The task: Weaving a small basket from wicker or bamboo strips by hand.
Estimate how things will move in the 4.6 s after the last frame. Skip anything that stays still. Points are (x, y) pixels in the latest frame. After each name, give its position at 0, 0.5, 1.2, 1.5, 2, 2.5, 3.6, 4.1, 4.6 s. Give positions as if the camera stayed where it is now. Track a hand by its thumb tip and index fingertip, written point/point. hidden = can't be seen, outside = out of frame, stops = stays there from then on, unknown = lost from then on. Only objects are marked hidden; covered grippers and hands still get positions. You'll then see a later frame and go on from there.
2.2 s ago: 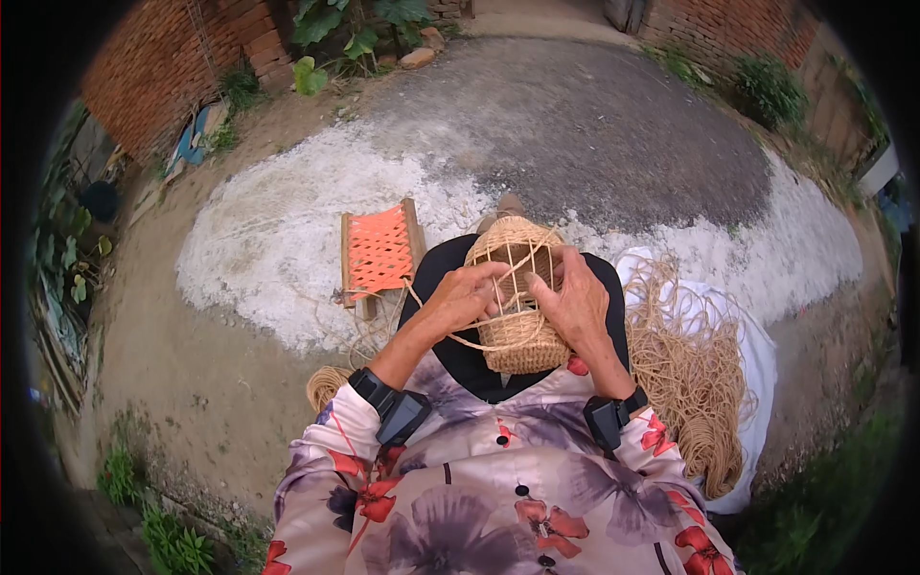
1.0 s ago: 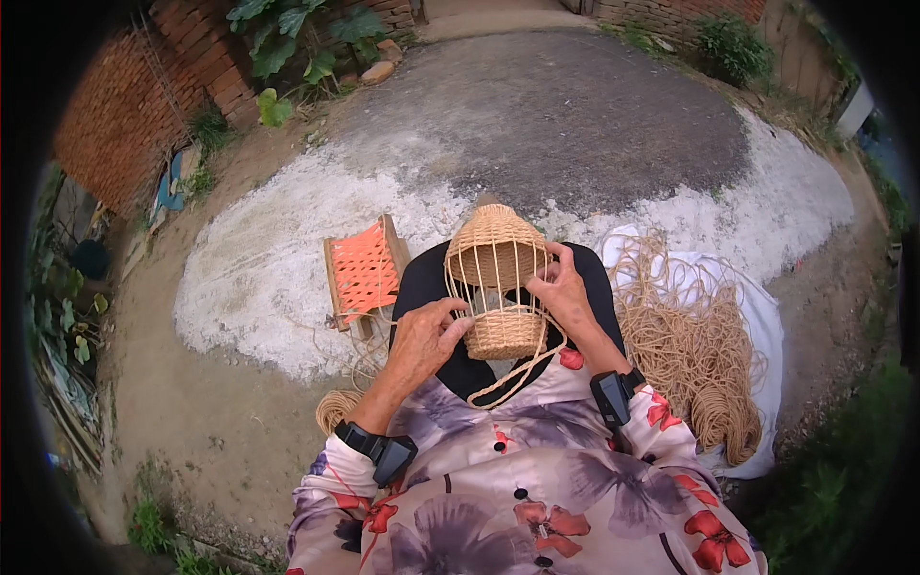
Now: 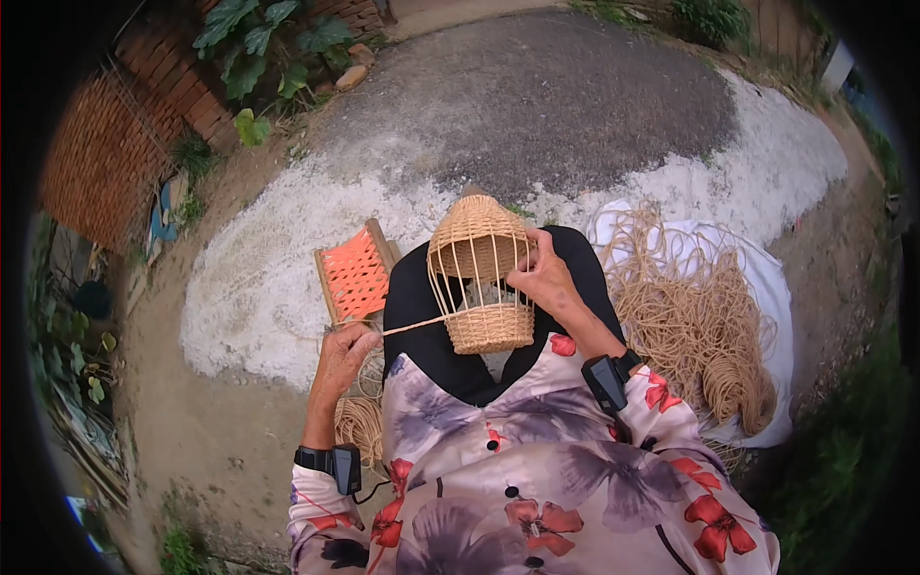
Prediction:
small woven wicker basket: (482, 275) (483, 274) (482, 275) (482, 275) (489, 275) (494, 275) (514, 263) stops
long tan weaving strand: (400, 329) (410, 322) (413, 271) (437, 281) (425, 266) (458, 264) (386, 356) (462, 299) (474, 290)
left hand: (380, 333)/(379, 345) (392, 322)/(392, 328) (463, 285)/(461, 267) (444, 298)/(440, 282) (428, 280)/(438, 280) (455, 274)/(457, 264) (248, 405)/(246, 404) (461, 311)/(461, 309) (461, 301)/(460, 295)
right hand: (514, 276)/(529, 234) (515, 280)/(531, 236) (510, 274)/(526, 232) (507, 277)/(513, 235) (528, 270)/(535, 240) (535, 266)/(542, 245) (552, 256)/(557, 236) (552, 265)/(555, 244) (554, 258)/(559, 245)

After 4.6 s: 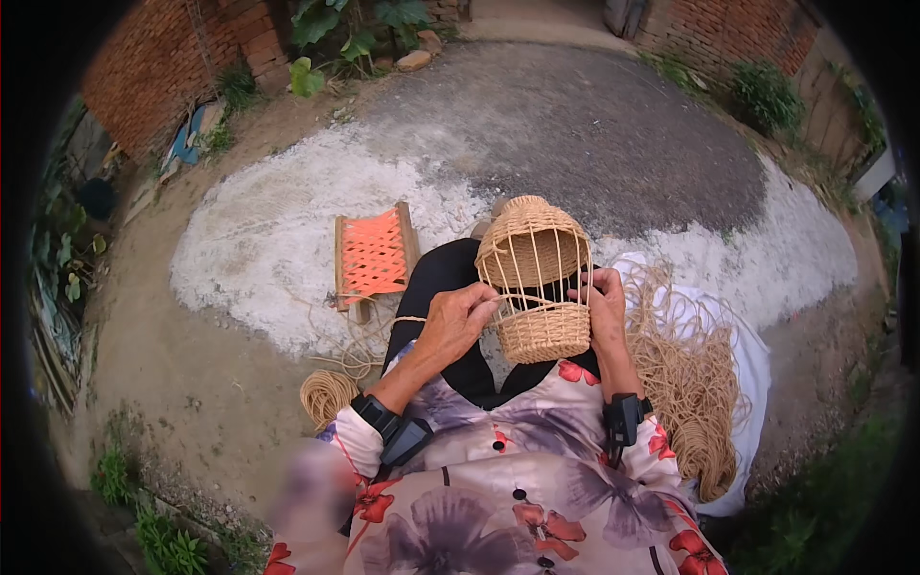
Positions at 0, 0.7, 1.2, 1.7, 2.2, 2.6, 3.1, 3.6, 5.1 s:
small woven wicker basket: (536, 280) (543, 272) (540, 275) (519, 295) (515, 297) (518, 298) stops
long tan weaving strand: (503, 298) (489, 303) (477, 257) (498, 264) (460, 276) (442, 265) (492, 285) (403, 305) (474, 273)
left hand: (489, 305)/(488, 299) (487, 293)/(489, 302) (497, 288)/(497, 281) (506, 296)/(510, 284) (446, 286)/(448, 268) (429, 279)/(432, 281) (485, 285)/(485, 279) (342, 331)/(330, 323) (487, 306)/(483, 307)
right hand: (578, 289)/(586, 279) (581, 289)/(593, 281) (581, 290)/(589, 284) (550, 301)/(577, 274) (556, 299)/(573, 267) (560, 299)/(577, 270) (558, 300)/(572, 271) (563, 296)/(576, 274) (571, 296)/(581, 275)

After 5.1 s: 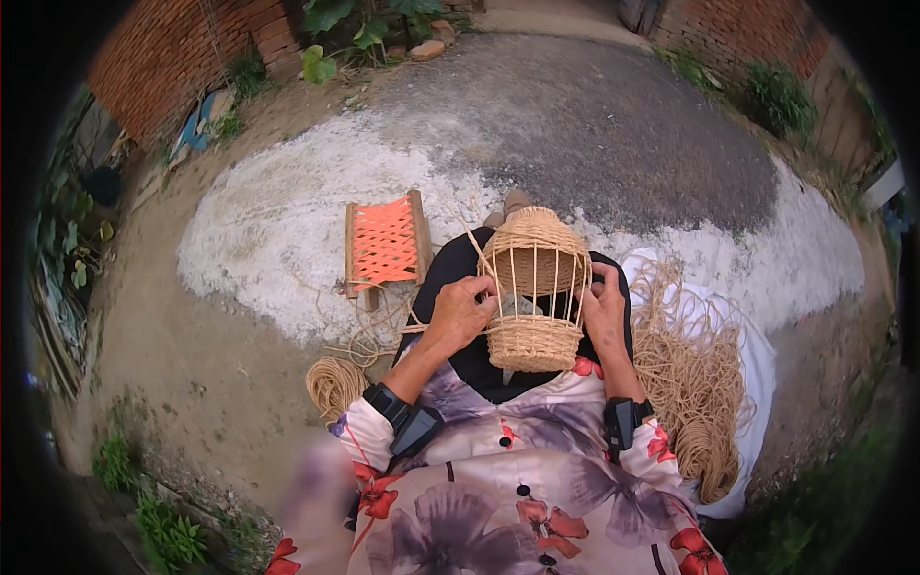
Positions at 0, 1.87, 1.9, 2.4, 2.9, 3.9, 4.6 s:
long tan weaving strand: (484, 263) (386, 299) (399, 309) (461, 299) (425, 302) (457, 254) (465, 237)
left hand: (497, 297)/(493, 297) (237, 305)/(234, 296) (242, 308)/(239, 297) (435, 305)/(433, 305) (394, 294)/(391, 300) (490, 293)/(496, 286) (511, 296)/(511, 274)
right hand: (582, 289)/(592, 269) (572, 291)/(579, 281) (574, 291)/(580, 282) (575, 283)/(584, 275) (569, 300)/(586, 283) (576, 299)/(591, 277) (552, 292)/(573, 265)

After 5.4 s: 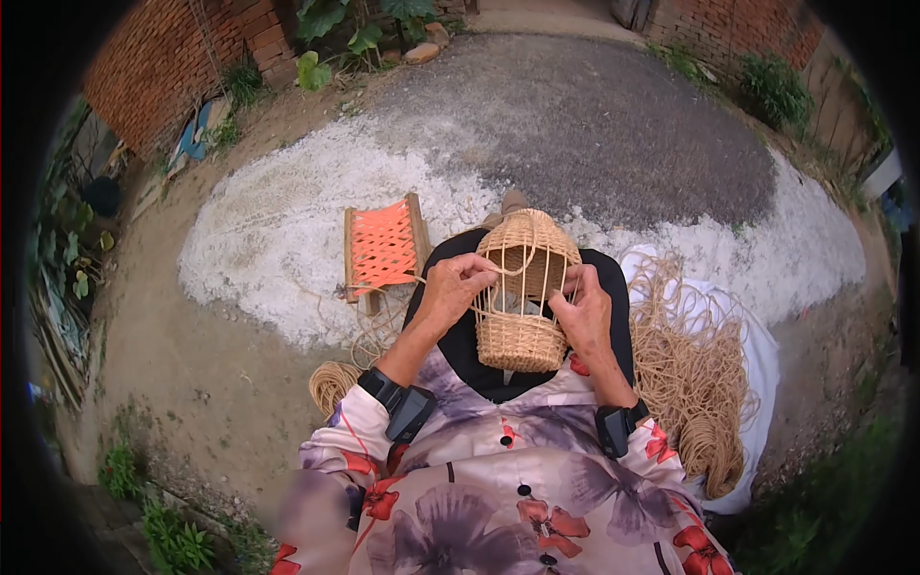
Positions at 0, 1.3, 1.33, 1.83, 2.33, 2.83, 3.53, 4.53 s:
long tan weaving strand: (500, 270) (474, 288) (473, 287) (481, 299) (515, 291) (464, 302) (405, 306) (440, 275)
left hand: (492, 273)/(493, 272) (483, 266)/(486, 270) (478, 265)/(483, 268) (488, 280)/(494, 278) (499, 268)/(511, 260) (447, 309)/(452, 289) (275, 334)/(282, 340) (486, 284)/(489, 287)
right hand: (554, 295)/(569, 277) (569, 291)/(578, 285) (570, 291)/(578, 285) (571, 292)/(581, 288) (557, 288)/(577, 263) (555, 295)/(579, 259) (564, 296)/(590, 256) (563, 296)/(585, 263)

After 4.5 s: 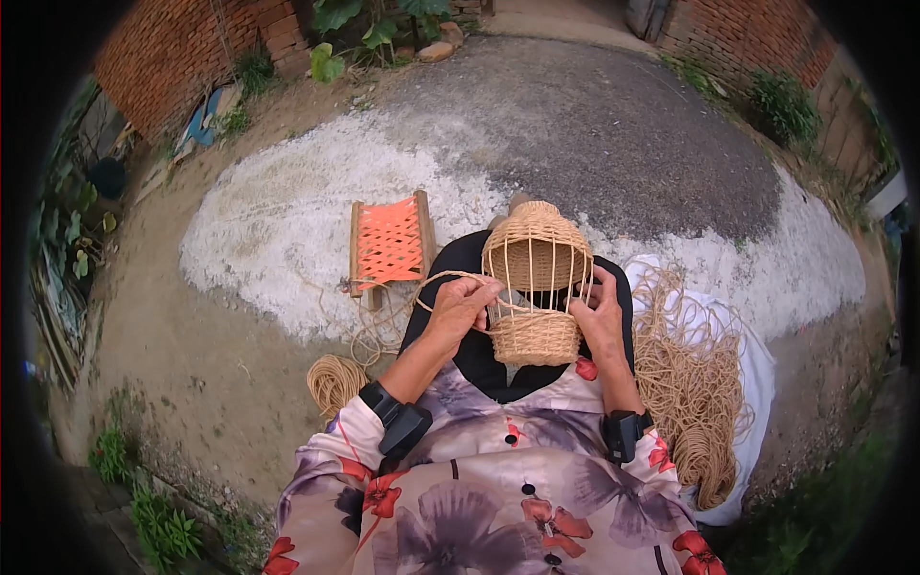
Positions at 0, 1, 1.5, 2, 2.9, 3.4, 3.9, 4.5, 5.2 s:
long tan weaving strand: (448, 273) (518, 273) (382, 306) (437, 287) (440, 268) (467, 286) (467, 280) (478, 256) (489, 247)
left hand: (494, 284)/(497, 288) (494, 290)/(499, 280) (250, 290)/(243, 282) (490, 310)/(494, 296) (378, 297)/(380, 287) (484, 300)/(487, 301) (493, 295)/(494, 297) (522, 302)/(519, 306) (509, 302)/(503, 278)
right hand: (570, 300)/(592, 269) (562, 292)/(578, 252) (568, 292)/(586, 257) (582, 277)/(602, 254) (581, 289)/(596, 269) (572, 299)/(592, 272) (567, 300)/(588, 273) stops

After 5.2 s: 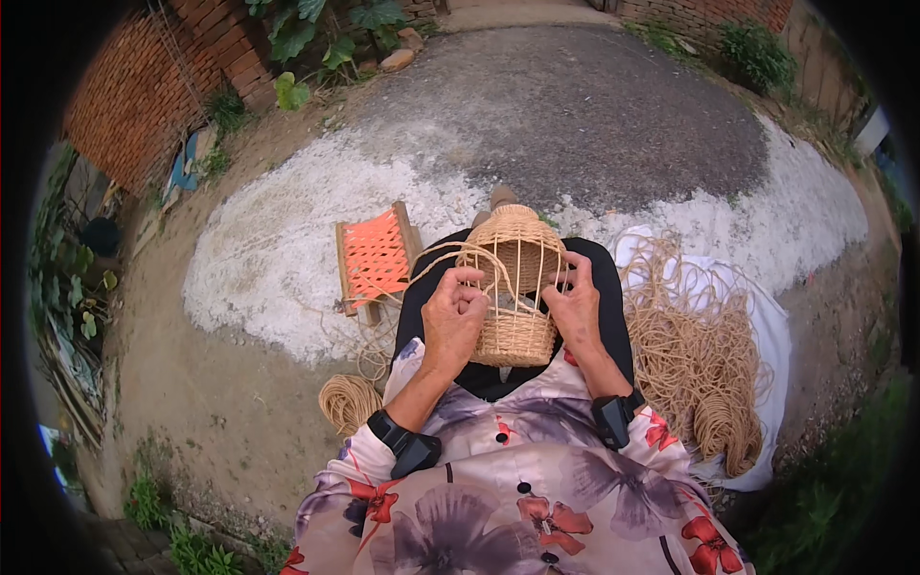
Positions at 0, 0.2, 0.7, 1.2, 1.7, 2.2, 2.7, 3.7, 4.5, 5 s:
long tan weaving strand: (460, 247) (468, 240) (449, 287) (486, 291) (480, 245) (454, 303) (485, 259) (494, 274) (469, 271) (281, 289)
left hand: (488, 299)/(479, 275) (478, 293)/(479, 275) (429, 298)/(435, 299) (479, 283)/(480, 281) (495, 281)/(500, 270) (429, 311)/(423, 297) (478, 296)/(482, 277) (472, 283)/(471, 277) (449, 290)/(450, 276) (290, 324)/(292, 328)
right hand: (547, 289)/(563, 257) (549, 287)/(566, 257) (553, 289)/(569, 257) (554, 288)/(570, 255) (554, 267)/(571, 250) (546, 275)/(563, 247) stops

